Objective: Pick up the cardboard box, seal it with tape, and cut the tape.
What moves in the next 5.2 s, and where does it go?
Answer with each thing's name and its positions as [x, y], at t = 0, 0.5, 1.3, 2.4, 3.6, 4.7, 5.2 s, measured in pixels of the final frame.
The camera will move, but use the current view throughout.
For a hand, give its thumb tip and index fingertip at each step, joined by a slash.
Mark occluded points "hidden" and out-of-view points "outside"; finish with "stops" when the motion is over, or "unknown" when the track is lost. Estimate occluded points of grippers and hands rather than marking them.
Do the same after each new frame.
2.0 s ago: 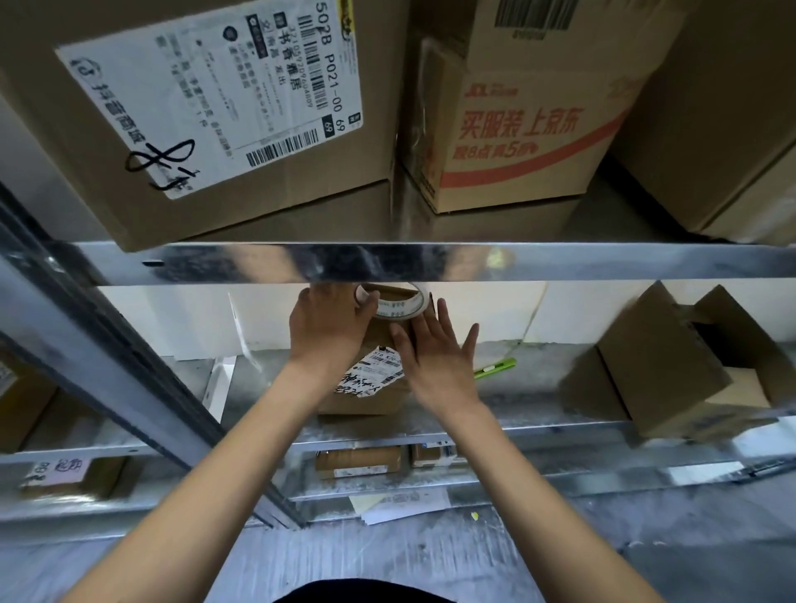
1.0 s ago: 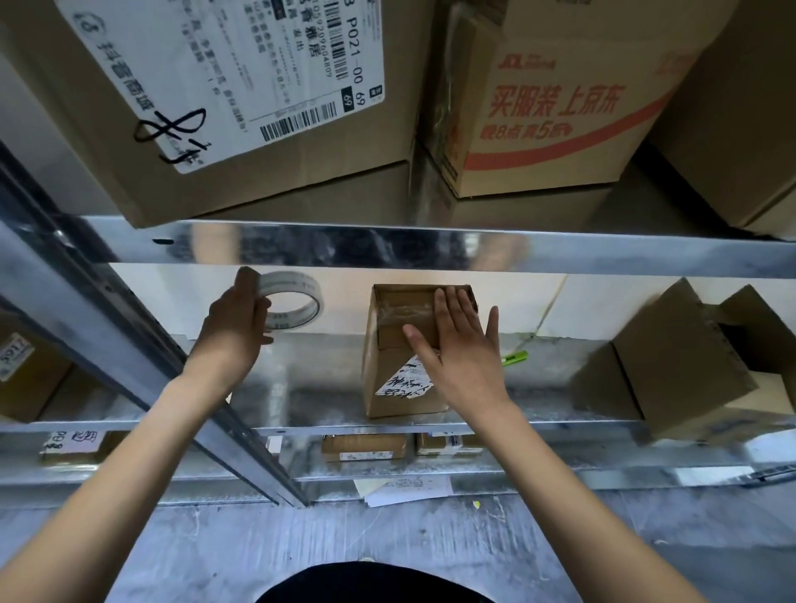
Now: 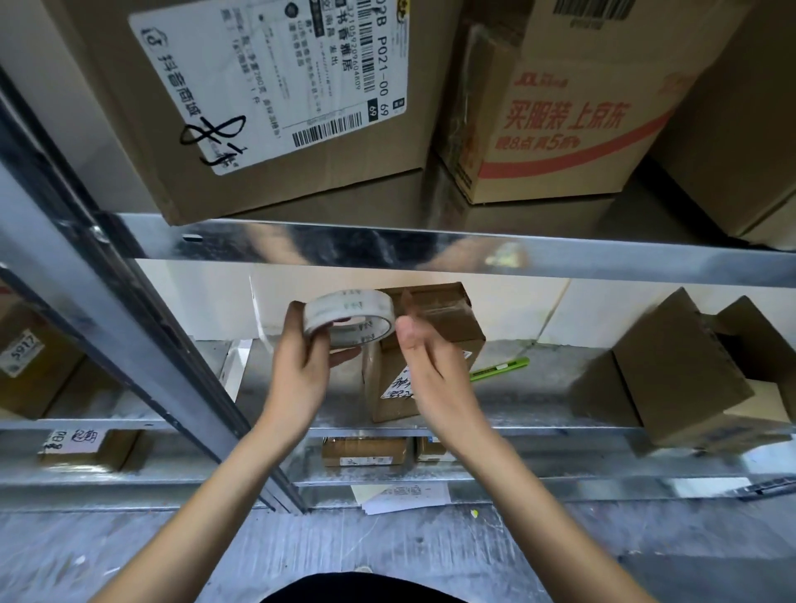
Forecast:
clear tape roll: [350, 318] [368, 351] [354, 379] [383, 360] [381, 369] [391, 356] [398, 364]
left hand: [324, 328]/[334, 312] [381, 357]/[373, 363] [393, 402]/[381, 407] [366, 346]/[383, 319] [382, 347]/[395, 332] [383, 333]/[400, 320] [382, 337]/[403, 326]
right hand: [402, 314]/[393, 301] [390, 338]/[387, 307] [389, 350]/[381, 330] [410, 354]/[414, 343] [405, 355]/[404, 358] [415, 347]/[412, 337] [419, 355]/[415, 342]

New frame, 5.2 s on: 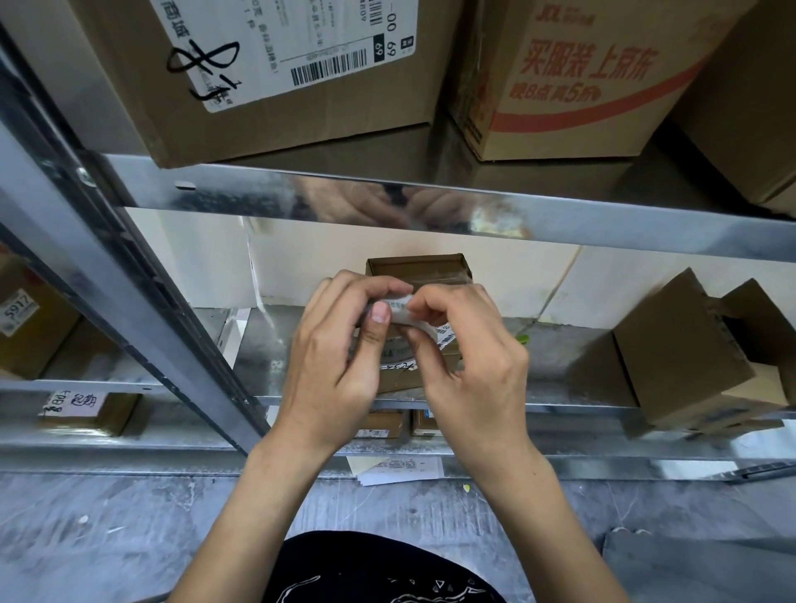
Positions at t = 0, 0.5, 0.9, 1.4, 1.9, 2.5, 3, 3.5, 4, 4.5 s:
clear tape roll: [398, 327] [397, 336] [393, 340] [378, 341] [376, 336] [395, 328] [416, 352] [403, 356] [394, 359] [388, 350]
left hand: [383, 298]/[404, 288] [383, 309]/[404, 301] [374, 311]/[395, 302] [367, 316]/[382, 306] [363, 305]/[381, 298] [376, 292]/[399, 283] [399, 309]/[420, 305] [387, 302]/[407, 302] [381, 306]/[400, 305] [373, 301]/[391, 299]
right hand: [421, 319]/[416, 305] [418, 329]/[416, 319] [410, 334]/[409, 319] [396, 343]/[403, 302] [393, 331]/[407, 290] [411, 320]/[412, 282] [424, 313]/[421, 302] [412, 306]/[405, 304] [404, 313]/[399, 312] [400, 314]/[392, 310]

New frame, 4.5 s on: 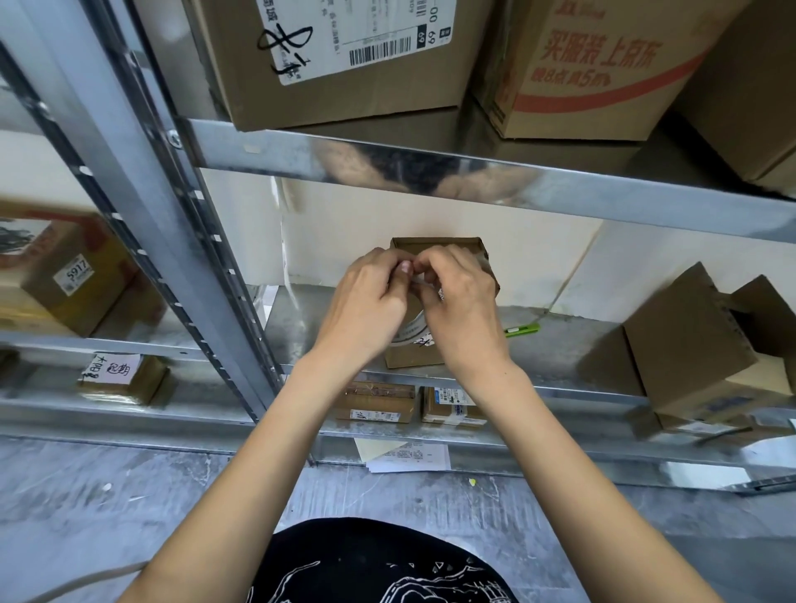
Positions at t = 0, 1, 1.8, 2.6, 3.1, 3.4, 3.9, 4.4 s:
clear tape roll: [412, 311] [428, 319] [435, 333] [433, 350] [445, 360] [438, 369] [438, 368] [438, 361]
left hand: [400, 266]/[416, 267] [423, 290]/[432, 286] [421, 301]/[433, 298] [416, 296]/[428, 298] [424, 297]/[447, 302] [421, 305]/[445, 308] stops
right hand: [424, 278]/[417, 273] [446, 312]/[446, 309] [445, 317]/[455, 277] [441, 311]/[443, 285] [459, 314]/[447, 289] [451, 318]/[442, 307] [451, 315]/[437, 301] [460, 319]/[447, 301]

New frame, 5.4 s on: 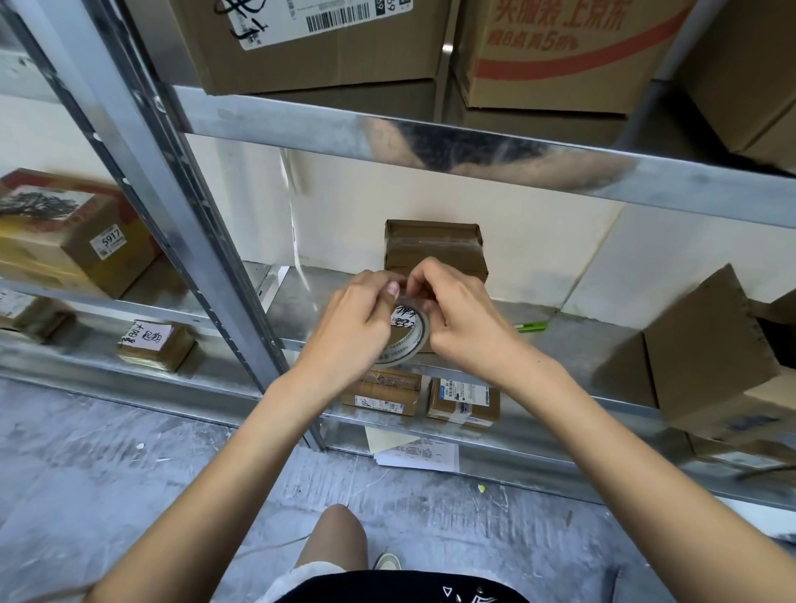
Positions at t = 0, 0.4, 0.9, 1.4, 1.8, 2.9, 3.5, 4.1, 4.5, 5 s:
clear tape roll: [398, 331] [397, 331] [395, 350] [396, 357] [402, 363] [407, 361] [406, 354] [401, 344] stops
left hand: [390, 283]/[409, 283] [391, 278]/[409, 284] [395, 295]/[413, 312] [399, 291]/[412, 317] [404, 294]/[423, 313] [408, 294]/[424, 311] [405, 287]/[420, 300] [401, 283]/[421, 292] [408, 293]/[426, 291] [408, 300]/[422, 293]
right hand: [435, 306]/[414, 294] [419, 302]/[411, 279] [436, 312]/[410, 295] [422, 311]/[413, 295] [417, 312]/[417, 300] [422, 308]/[413, 290] [419, 297]/[418, 292] [432, 309]/[418, 292] [432, 312]/[423, 301] [430, 321]/[425, 298]

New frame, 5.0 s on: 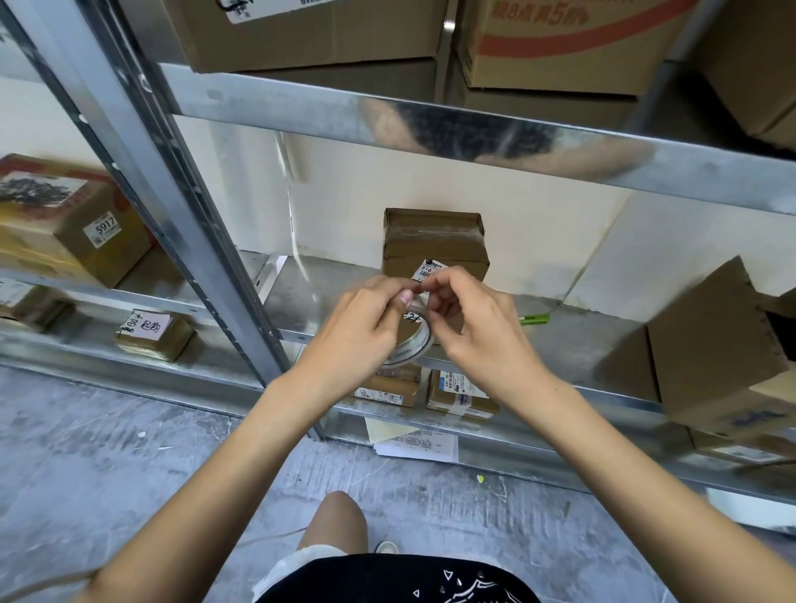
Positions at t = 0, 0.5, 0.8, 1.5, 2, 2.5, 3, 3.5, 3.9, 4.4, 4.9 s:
clear tape roll: [402, 333] [411, 334] [412, 336] [409, 333] [416, 340] [415, 332] [415, 339] [419, 353] [418, 359] [416, 355] [403, 341]
left hand: [406, 291]/[421, 284] [414, 296]/[424, 290] [415, 294]/[427, 291] [403, 278]/[422, 277] [409, 285]/[431, 282] [407, 282]/[428, 279] [413, 283]/[431, 285] [411, 285]/[439, 295] [410, 289]/[438, 298] [411, 291]/[437, 296] [396, 282]/[421, 284]
right hand: [428, 313]/[423, 289] [437, 322]/[432, 294] [433, 320]/[430, 291] [427, 303]/[422, 287] [424, 309]/[435, 302] [425, 303]/[435, 299] [423, 308]/[438, 306] [420, 308]/[428, 302] [418, 312]/[436, 309] [416, 315]/[430, 311] [443, 304]/[443, 309]

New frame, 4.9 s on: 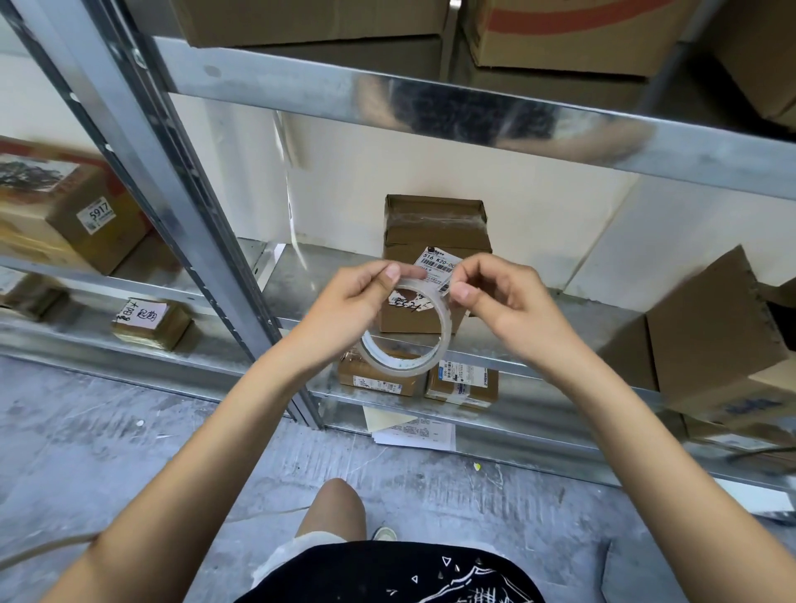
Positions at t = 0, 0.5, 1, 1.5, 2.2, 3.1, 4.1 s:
clear tape roll: [405, 328] [412, 328] [407, 331] [427, 270] [419, 211] [415, 207] [408, 210]
left hand: [399, 269]/[424, 271] [397, 272]/[426, 268] [397, 286]/[415, 300] [414, 274]/[411, 301] [451, 202]/[445, 176] [450, 205]/[441, 190] [451, 201]/[443, 187]
right hand: [447, 291]/[447, 296] [434, 287]/[429, 276] [439, 291]/[453, 264] [473, 234]/[489, 220] [521, 193]/[559, 189] [494, 213]/[506, 219] [492, 233]/[495, 233]

